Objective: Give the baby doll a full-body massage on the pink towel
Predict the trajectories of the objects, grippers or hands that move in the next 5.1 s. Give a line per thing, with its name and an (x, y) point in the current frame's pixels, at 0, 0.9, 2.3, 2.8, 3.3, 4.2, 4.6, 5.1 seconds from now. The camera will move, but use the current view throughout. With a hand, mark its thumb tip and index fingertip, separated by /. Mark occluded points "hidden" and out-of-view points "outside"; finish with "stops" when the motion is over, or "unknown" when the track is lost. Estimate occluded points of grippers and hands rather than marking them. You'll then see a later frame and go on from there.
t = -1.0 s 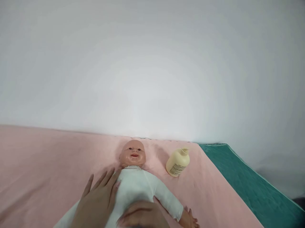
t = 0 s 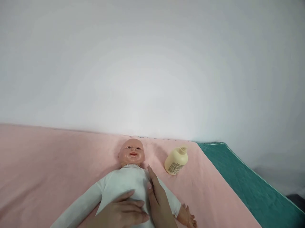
baby doll in white outfit: (128, 188) (130, 188) (128, 188) (131, 189) (131, 188) (128, 189) (127, 206) (127, 211)
left hand: (141, 224)/(153, 217) (105, 184)/(111, 175) (140, 226)/(154, 216) (131, 194)/(130, 170) (103, 186)/(114, 174) (109, 180)/(114, 170) (101, 177)/(103, 164) unknown
right hand: (149, 181)/(149, 167) outside (148, 184)/(146, 169) (147, 185)/(145, 170) unknown

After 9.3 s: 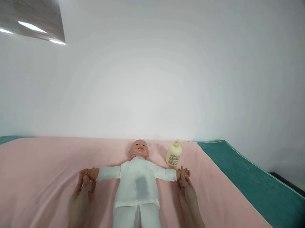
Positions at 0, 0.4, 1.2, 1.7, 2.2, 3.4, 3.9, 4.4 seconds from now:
left hand: (90, 176)/(90, 171) (128, 198)/(134, 188) (127, 194)/(129, 184) unknown
right hand: (183, 171)/(180, 167) (155, 190)/(154, 179) (157, 185)/(156, 176) unknown

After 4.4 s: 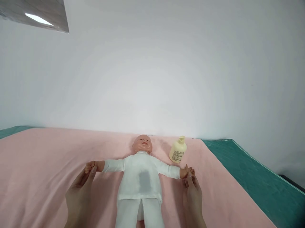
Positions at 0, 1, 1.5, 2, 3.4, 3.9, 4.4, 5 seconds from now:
right hand: (189, 170)/(187, 166) (151, 194)/(142, 191) (186, 170)/(188, 166) (191, 172)/(188, 169) (150, 195)/(143, 191) (172, 159)/(174, 153) (184, 168)/(185, 162) (152, 189)/(145, 185)

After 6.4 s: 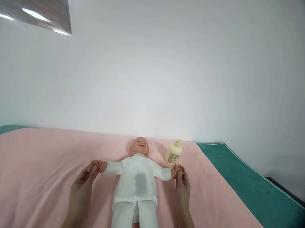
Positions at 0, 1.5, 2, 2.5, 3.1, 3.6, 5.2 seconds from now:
baby doll in white outfit: (137, 180) (137, 179) (137, 182) (137, 182) (139, 171) (137, 173) (137, 181)
left hand: (96, 166)/(96, 162) (120, 156)/(116, 146) unknown
right hand: (180, 169)/(178, 165) (163, 161)/(165, 152) (166, 202)/(171, 187) (174, 187)/(173, 177) (160, 146)/(157, 148) (156, 146)/(154, 149) (172, 186)/(171, 180)

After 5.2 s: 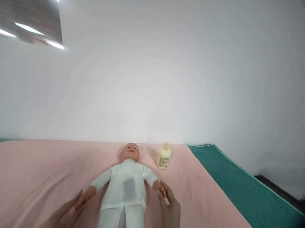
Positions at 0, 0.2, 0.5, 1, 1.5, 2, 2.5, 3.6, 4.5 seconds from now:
baby doll in white outfit: (126, 186) (127, 184) (127, 177) (128, 179) (127, 182) (127, 182) (127, 183) (128, 179) (126, 187)
right hand: (160, 188)/(160, 182) (159, 163)/(158, 160) (150, 148)/(148, 149) (146, 149)/(143, 153) (153, 166)/(154, 160) unknown

